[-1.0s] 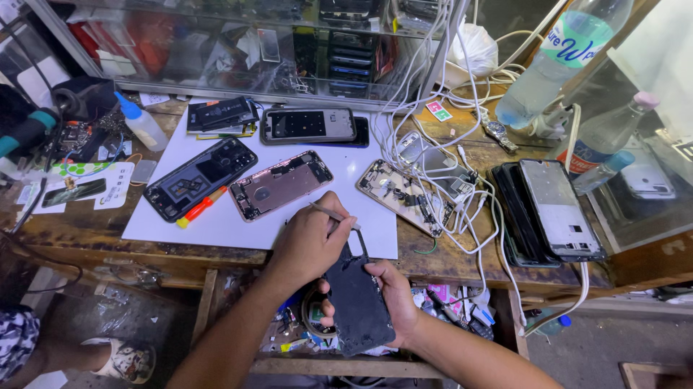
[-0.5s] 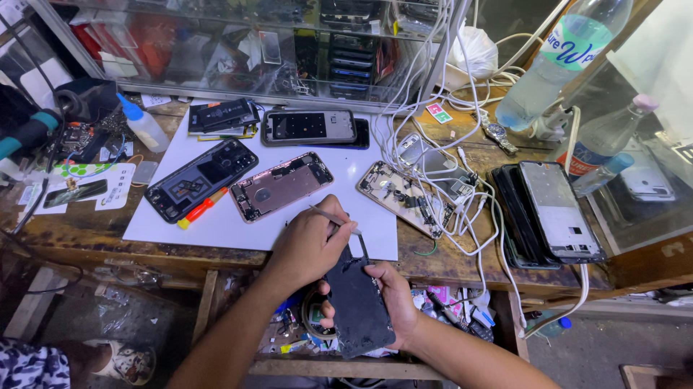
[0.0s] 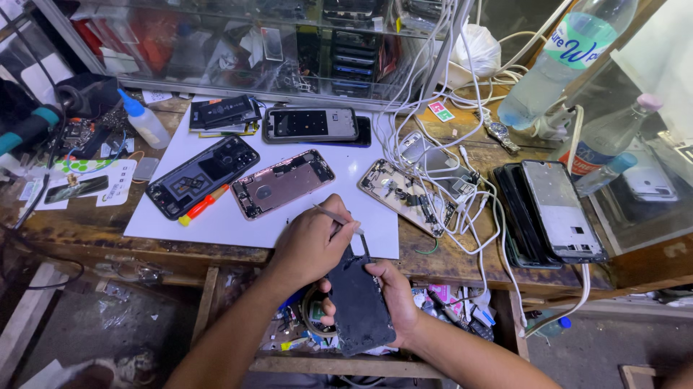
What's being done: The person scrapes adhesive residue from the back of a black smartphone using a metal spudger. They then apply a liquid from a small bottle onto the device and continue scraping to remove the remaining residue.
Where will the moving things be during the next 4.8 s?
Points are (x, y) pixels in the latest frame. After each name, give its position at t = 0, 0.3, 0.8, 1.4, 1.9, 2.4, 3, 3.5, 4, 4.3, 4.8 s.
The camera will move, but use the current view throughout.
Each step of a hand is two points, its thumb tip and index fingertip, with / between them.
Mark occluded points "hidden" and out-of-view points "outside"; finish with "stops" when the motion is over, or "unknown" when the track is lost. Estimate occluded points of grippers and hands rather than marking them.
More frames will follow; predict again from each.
left hand: (357, 225)/(346, 222) (358, 233)/(344, 228) (358, 229)/(346, 226) (356, 233)/(343, 229) (357, 241)/(345, 233) (358, 240)/(347, 232) (358, 241)/(347, 235) (358, 246)/(349, 240) (358, 237)/(347, 231) (360, 240)/(348, 231) (357, 230)/(343, 228)
right hand: (367, 265)/(326, 273) (365, 266)/(326, 275) (364, 265)/(325, 275) (366, 265)/(327, 272) (367, 265)/(326, 273) (363, 267)/(325, 281) (360, 288)/(325, 285) (359, 289)/(325, 288) (361, 289)/(327, 281) (359, 288)/(325, 286) (363, 281)/(324, 275)

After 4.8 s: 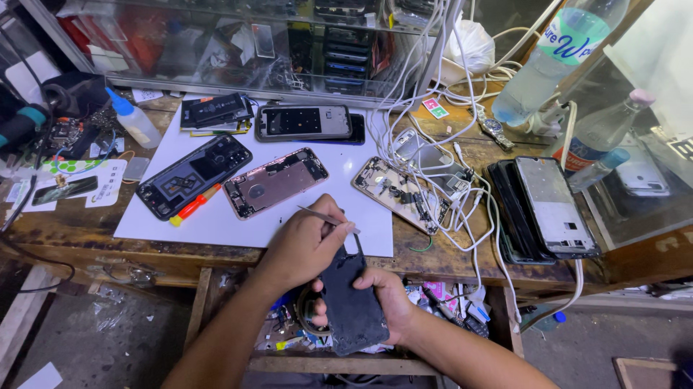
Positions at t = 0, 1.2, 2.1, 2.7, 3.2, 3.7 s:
thin metal spudger: (328, 218) (337, 215) (339, 216) (342, 221) (340, 214) (339, 214)
left hand: (352, 228)/(338, 226) (358, 228)/(346, 229) (360, 233)/(348, 230) (360, 239)/(349, 235) (360, 228)/(348, 226) (361, 226)/(350, 224)
right hand: (358, 279)/(319, 273) (359, 296)/(322, 286) (357, 292)/(322, 285) stops

